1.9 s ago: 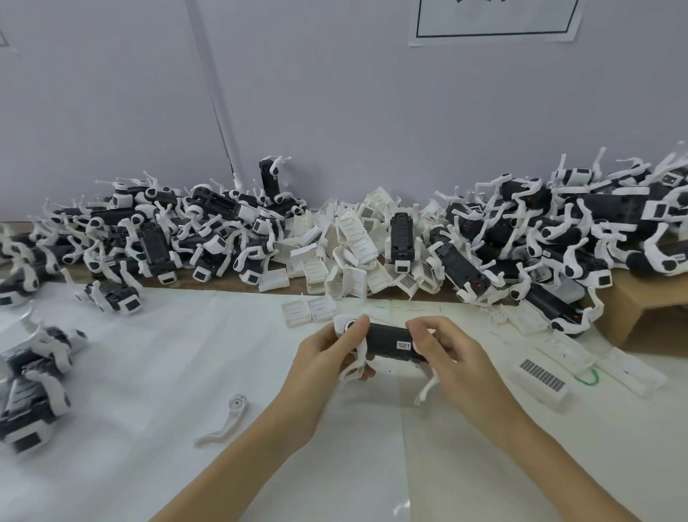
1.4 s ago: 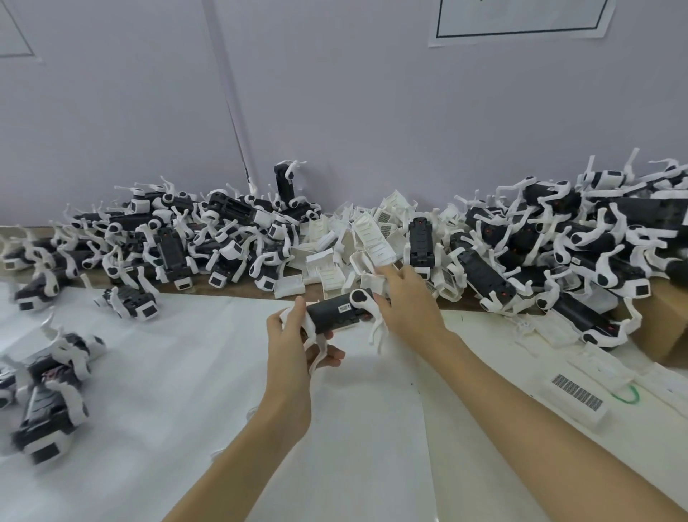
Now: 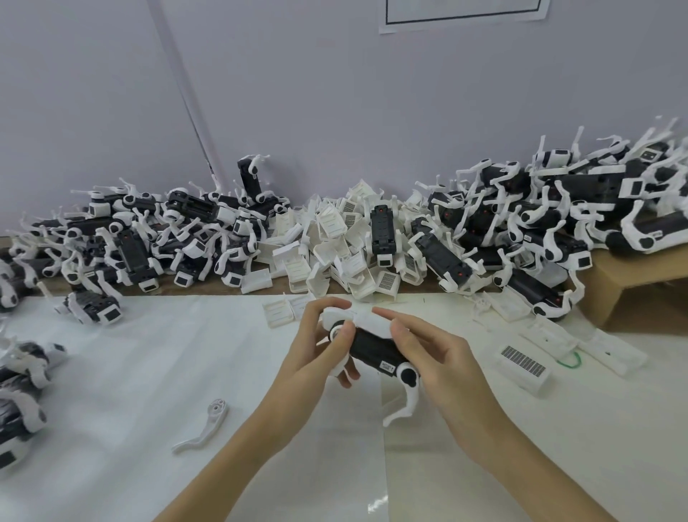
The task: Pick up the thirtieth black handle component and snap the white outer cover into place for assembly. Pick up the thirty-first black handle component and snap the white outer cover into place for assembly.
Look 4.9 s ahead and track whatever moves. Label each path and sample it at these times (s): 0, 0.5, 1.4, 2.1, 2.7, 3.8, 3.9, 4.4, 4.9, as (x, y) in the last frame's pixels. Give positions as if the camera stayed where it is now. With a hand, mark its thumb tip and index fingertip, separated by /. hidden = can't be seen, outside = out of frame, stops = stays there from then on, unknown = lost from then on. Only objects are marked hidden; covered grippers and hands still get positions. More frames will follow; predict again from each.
black toy body with white legs: (373, 350) (370, 348) (370, 353) (380, 331) (372, 356) (369, 353) (370, 340) (380, 350) (369, 340)
white cover with grille: (371, 322) (377, 330) (372, 338) (391, 329) (378, 361) (370, 341) (378, 330) (391, 337) hidden
left hand: (350, 327)/(352, 308) (352, 324)/(364, 302) (346, 321)/(365, 327) (336, 321)/(335, 288) (367, 362)/(357, 318) (369, 348)/(355, 328) (371, 344)/(345, 302) (355, 321)/(371, 322) (318, 301)/(341, 322)
right hand: (393, 325)/(376, 310) (369, 371)/(373, 317) (368, 369)/(382, 330) (382, 348)/(387, 303) (370, 377)/(378, 354) (374, 366)/(369, 326) (379, 358)/(378, 326) (379, 369)/(369, 327) (398, 325)/(386, 347)

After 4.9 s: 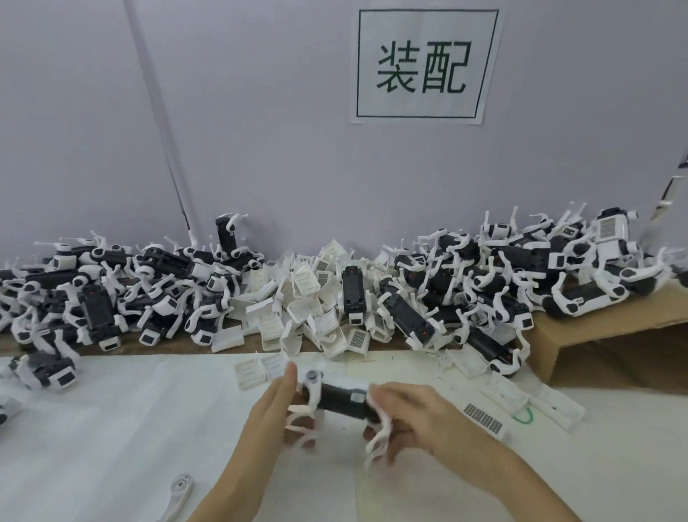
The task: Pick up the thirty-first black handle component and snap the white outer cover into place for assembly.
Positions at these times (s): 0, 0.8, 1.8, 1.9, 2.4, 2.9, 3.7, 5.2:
black toy body with white legs: (206, 322) (206, 322) (245, 346) (269, 342) (333, 373) (345, 387) (348, 383) (348, 381)
left hand: (294, 363)/(315, 383) (226, 329)/(213, 307) (259, 336)/(223, 335) (260, 331)/(229, 332) (296, 348)/(315, 362) (320, 364)/(331, 364) (325, 391)/(327, 353) (327, 375)/(333, 377)
right hand: (369, 387)/(358, 408) (396, 368)/(376, 373) (391, 373)/(373, 379) (389, 374)/(371, 379) (344, 414)/(362, 347) (380, 375)/(358, 386) (388, 367)/(363, 367) (382, 375)/(364, 392)

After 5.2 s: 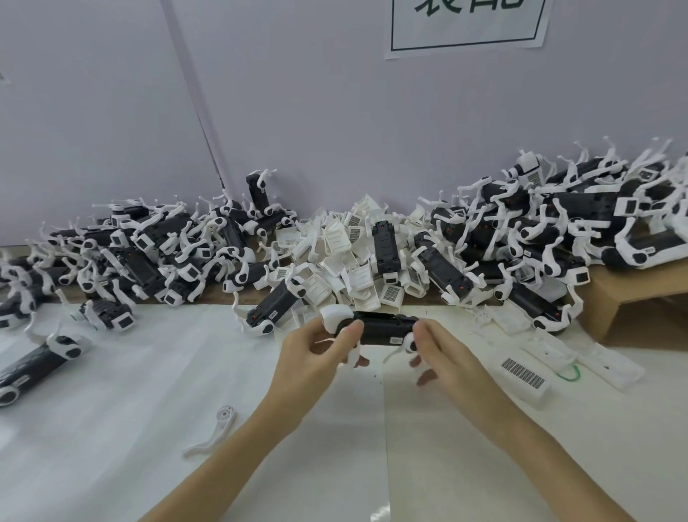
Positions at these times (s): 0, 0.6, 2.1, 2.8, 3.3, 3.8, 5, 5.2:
black toy body with white legs: (378, 328) (394, 338) (376, 339) (382, 343) (348, 340) (358, 350) (366, 349) (369, 350)
white cover with grille: (392, 295) (392, 295) (392, 295) (392, 295) (392, 295) (392, 289) (405, 318) (394, 322)
left hand: (357, 322)/(363, 326) (383, 336)/(388, 319) (371, 337)/(359, 326) (357, 317)/(364, 314) (335, 316)/(322, 316) (352, 326)/(335, 319) (341, 324)/(343, 321) (334, 317)/(343, 322)
right hand: (414, 325)/(396, 341) (410, 335)/(378, 347) (380, 370)/(380, 313) (389, 363)/(384, 324) (414, 314)/(392, 291) (412, 289)/(404, 280) (418, 325)/(424, 333) (412, 333)/(390, 324)

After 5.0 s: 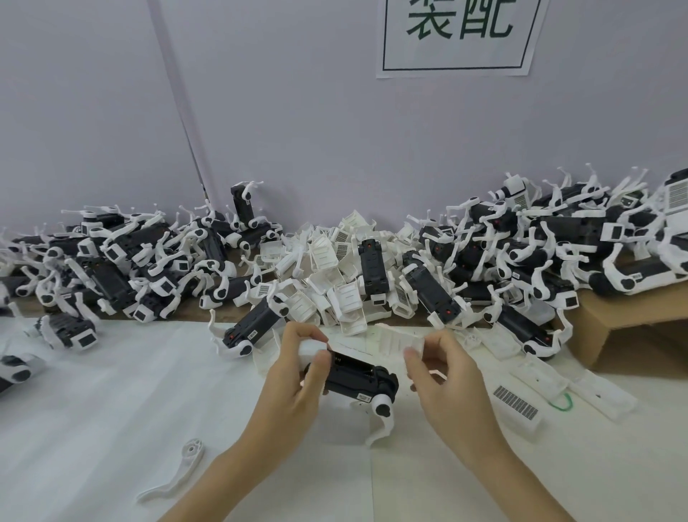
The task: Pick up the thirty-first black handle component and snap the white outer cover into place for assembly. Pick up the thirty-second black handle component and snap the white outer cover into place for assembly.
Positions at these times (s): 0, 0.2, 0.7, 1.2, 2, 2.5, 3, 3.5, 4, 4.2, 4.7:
black toy body with white legs: (353, 378) (354, 379) (350, 379) (352, 380) (352, 383) (358, 381) (365, 381) (369, 370) (377, 362) (362, 363) (483, 180)
white cover with grille: (394, 343) (382, 348) (351, 368) (353, 370) (355, 390) (361, 381) (371, 367) (379, 359) (380, 344) (368, 346) hidden
left hand: (325, 350)/(328, 346) (318, 342)/(328, 347) (317, 340)/(325, 350) (339, 345)/(339, 343) (347, 362)/(345, 327) (346, 355)/(348, 332) (360, 372)/(353, 335) (359, 341)/(357, 334) (321, 328)/(356, 338) (323, 325)/(351, 349) (298, 328)/(289, 317)
right hand: (408, 350)/(414, 358) (401, 359)/(378, 349) (357, 384)/(345, 349) (357, 390)/(353, 345) (359, 398)/(357, 379) (371, 363)/(369, 354) (389, 350)/(382, 350) (365, 398)/(357, 351) (372, 373)/(372, 333) (377, 364)/(369, 346) (519, 194)/(492, 216)

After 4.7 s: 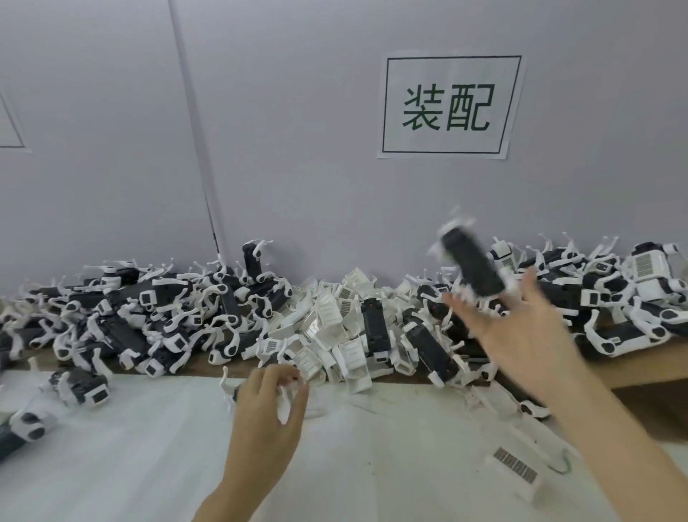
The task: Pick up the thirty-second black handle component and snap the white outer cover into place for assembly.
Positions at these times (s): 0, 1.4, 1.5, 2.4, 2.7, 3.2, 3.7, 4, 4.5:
black toy body with white legs: (471, 259) (569, 253) stops
black toy body with white legs: (258, 385) (361, 416) (356, 412) (351, 402) (385, 419) (362, 404) (361, 423) (360, 415) (382, 443)
left hand: (309, 388)/(300, 377) (346, 428)/(339, 381) (342, 440)/(341, 382) (342, 394)/(328, 374) (375, 420)/(372, 388) (343, 395)/(350, 391) (343, 447)/(340, 367) (361, 432)/(340, 377) (402, 435)/(393, 406)
right hand: (502, 274)/(482, 285) (391, 416)/(376, 398) (414, 387)/(373, 406) (367, 435)/(395, 363) (375, 433)/(376, 396) (386, 441)/(380, 406) (383, 462)/(388, 391) (379, 442)/(379, 387) (365, 459)/(352, 428)

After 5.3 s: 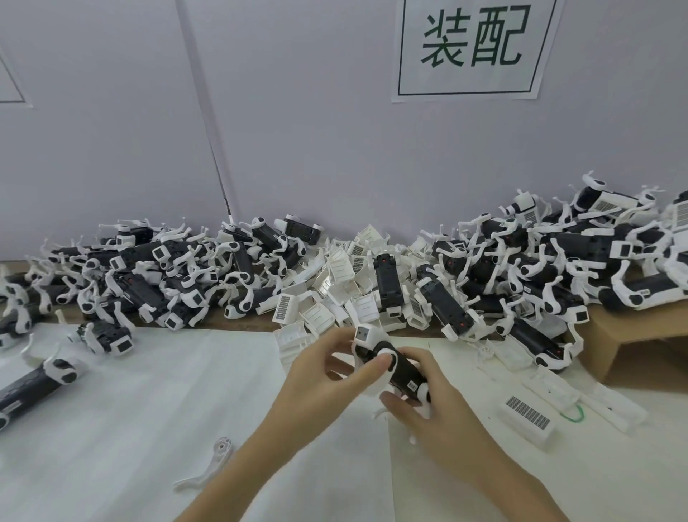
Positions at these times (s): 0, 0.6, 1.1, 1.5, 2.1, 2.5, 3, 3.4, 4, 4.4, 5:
black toy body with white legs: (394, 367) (363, 370) (331, 354) (328, 350) (358, 375) (366, 383) (359, 381) (372, 380) (373, 380) (371, 387) (363, 386)
white cover with grille: (363, 310) (363, 310) (363, 310) (366, 310) (397, 358) (381, 377) (375, 381) (379, 381) (381, 383) (378, 386) (373, 392)
left hand: (388, 356)/(377, 337) (356, 381)/(343, 346) (306, 327)/(303, 326) (309, 325)/(305, 327) (345, 338)/(338, 343) (348, 355)/(348, 347) (372, 381)/(353, 348) (359, 364)/(359, 343) (358, 353)/(362, 330) (363, 357)/(362, 337) (366, 360)/(359, 337)
right hand: (384, 387)/(387, 359) (373, 406)/(388, 340) (364, 340)/(366, 331) (373, 315)/(374, 319) (418, 360)/(404, 354) (405, 358)/(388, 365) (383, 361)/(374, 371) (384, 364)/(371, 368) (381, 372)/(376, 364) (417, 350)/(381, 366) (380, 370)/(364, 378)

